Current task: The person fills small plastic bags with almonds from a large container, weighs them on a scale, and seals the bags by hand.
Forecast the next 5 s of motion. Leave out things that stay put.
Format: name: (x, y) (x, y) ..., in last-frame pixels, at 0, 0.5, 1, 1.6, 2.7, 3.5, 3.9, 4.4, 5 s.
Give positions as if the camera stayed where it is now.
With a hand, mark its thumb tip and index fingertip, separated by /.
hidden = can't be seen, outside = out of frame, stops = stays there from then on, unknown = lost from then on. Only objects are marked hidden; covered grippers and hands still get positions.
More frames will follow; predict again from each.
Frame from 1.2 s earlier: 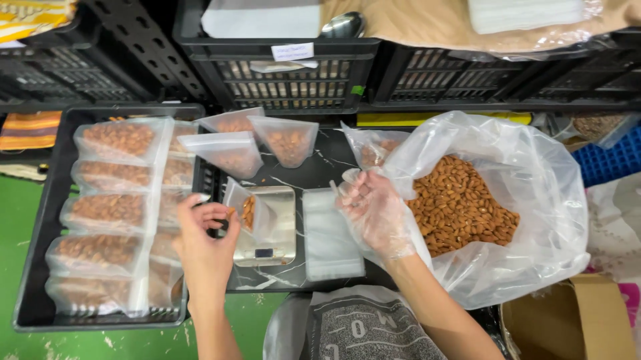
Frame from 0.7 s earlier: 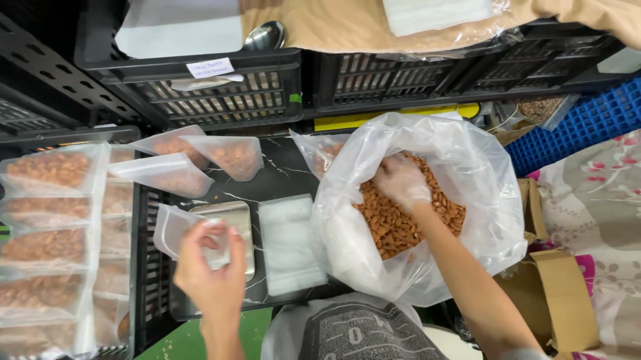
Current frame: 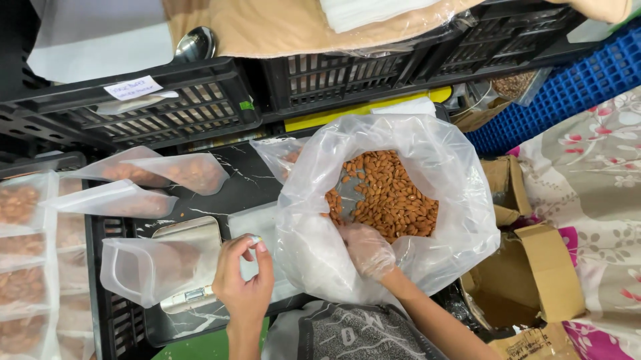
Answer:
handful of almonds: hidden (344, 214) (359, 200) (354, 210) outside outside outside outside outside
left hand: (255, 243)/(254, 242) (266, 241)/(259, 235) (259, 238)/(253, 233) (238, 251)/(243, 241) outside outside outside outside outside
right hand: (340, 233)/(334, 232) (350, 195)/(345, 196) (368, 179)/(366, 179) (359, 186)/(359, 191) outside outside outside outside outside

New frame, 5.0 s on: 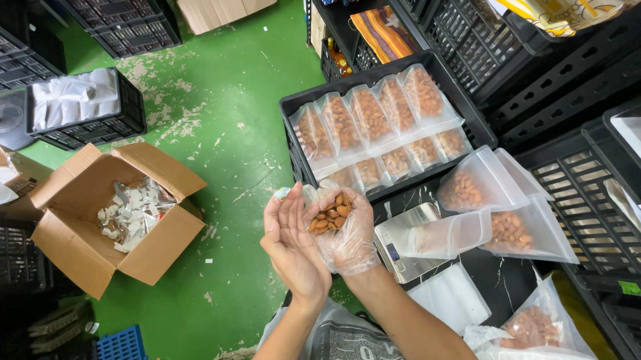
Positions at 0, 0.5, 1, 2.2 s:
handful of almonds: (332, 215) (342, 214) (371, 213) (523, 248)
left hand: (271, 225)/(284, 198) (288, 219)/(297, 192) (319, 212)/(330, 186) (452, 272)/(490, 205)
right hand: (338, 188)/(338, 193) (350, 187)/(347, 193) (380, 189)/(380, 199) (567, 250)/(549, 245)

